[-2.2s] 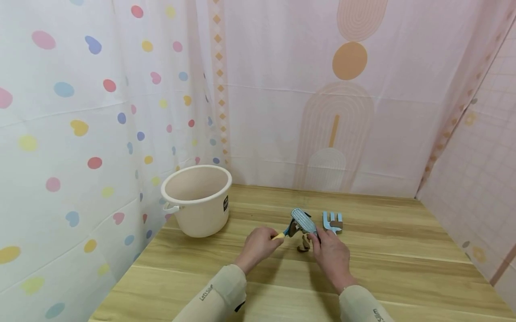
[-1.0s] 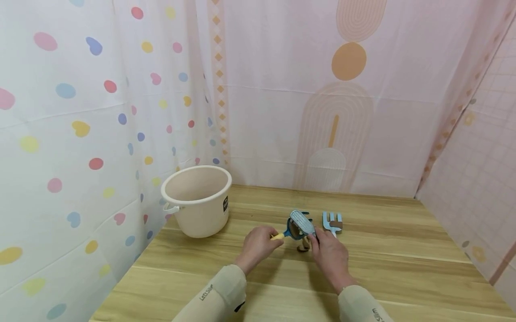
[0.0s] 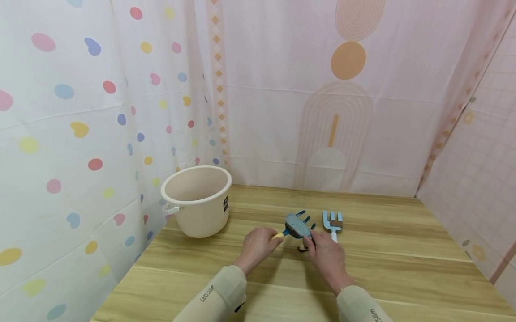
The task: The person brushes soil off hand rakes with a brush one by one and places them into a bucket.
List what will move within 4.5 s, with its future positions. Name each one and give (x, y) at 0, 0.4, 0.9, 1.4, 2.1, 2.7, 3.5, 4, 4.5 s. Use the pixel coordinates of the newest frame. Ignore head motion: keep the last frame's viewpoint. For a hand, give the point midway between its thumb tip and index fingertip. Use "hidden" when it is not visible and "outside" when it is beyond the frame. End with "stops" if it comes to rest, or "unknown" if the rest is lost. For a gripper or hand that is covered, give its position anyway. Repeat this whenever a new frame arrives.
gray-blue cleaning brush: (304, 231) (307, 230) (313, 228) (307, 230) (312, 231) (302, 235) (312, 231) (324, 227) (308, 232)
right hand: (295, 235) (298, 236) (301, 234) (298, 238) (301, 238) (293, 240) (303, 237) (312, 232) (298, 239)

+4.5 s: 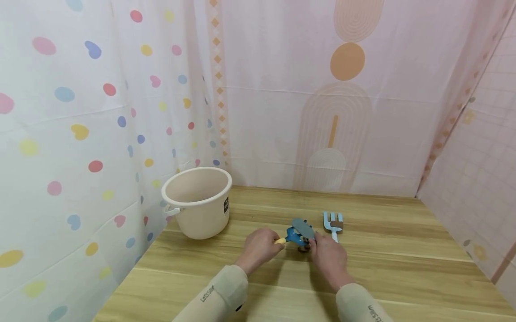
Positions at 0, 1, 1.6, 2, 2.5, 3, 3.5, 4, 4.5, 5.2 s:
blue hand rake with yellow handle: (287, 239) (280, 235) (279, 235) (278, 234) (280, 235) (280, 236) (282, 236) (281, 234) (275, 234) (277, 232)
gray-blue cleaning brush: (308, 233) (307, 236) (317, 230) (312, 230) (312, 233) (313, 231) (309, 234) (309, 231) (321, 232) (306, 235)
left hand: (269, 246) (261, 242) (259, 243) (259, 241) (260, 243) (260, 243) (264, 243) (262, 242) (256, 242) (257, 239)
right hand: (299, 240) (298, 242) (308, 236) (302, 237) (304, 239) (304, 236) (302, 239) (303, 236) (312, 237) (297, 242)

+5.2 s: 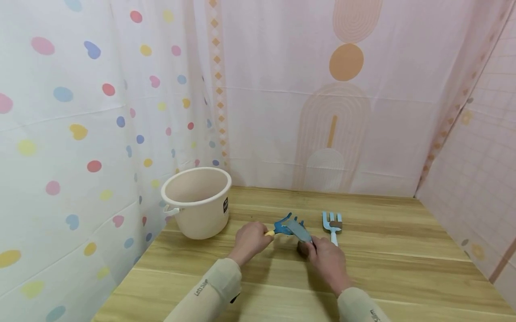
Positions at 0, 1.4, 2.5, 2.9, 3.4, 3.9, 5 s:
blue hand rake with yellow handle: (276, 232) (249, 194) (197, 181) (199, 185) (199, 189) (200, 194) hidden
gray-blue cleaning brush: (305, 235) (340, 234) (348, 236) stops
left hand: (256, 239) (229, 203) (180, 186) (180, 186) (180, 187) (181, 192) (191, 202)
right hand: (296, 243) (328, 243) (335, 247) stops

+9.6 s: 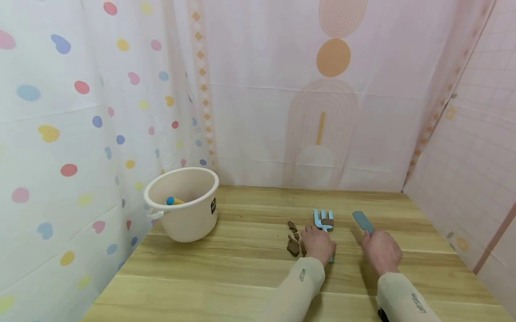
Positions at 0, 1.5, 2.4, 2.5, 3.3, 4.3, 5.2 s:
light blue hand fork with white handle: (325, 229) (277, 219) (268, 229) (268, 229) (266, 234) (265, 237) (266, 238)
gray-blue cleaning brush: (367, 226) (334, 219) (305, 222) (303, 222) (294, 227) (283, 234) (292, 227)
left hand: (313, 240) (259, 226) (252, 236) (252, 236) (249, 238) (249, 243) (250, 244)
right hand: (356, 238) (323, 230) (294, 231) (292, 230) (284, 234) (276, 237) (282, 236)

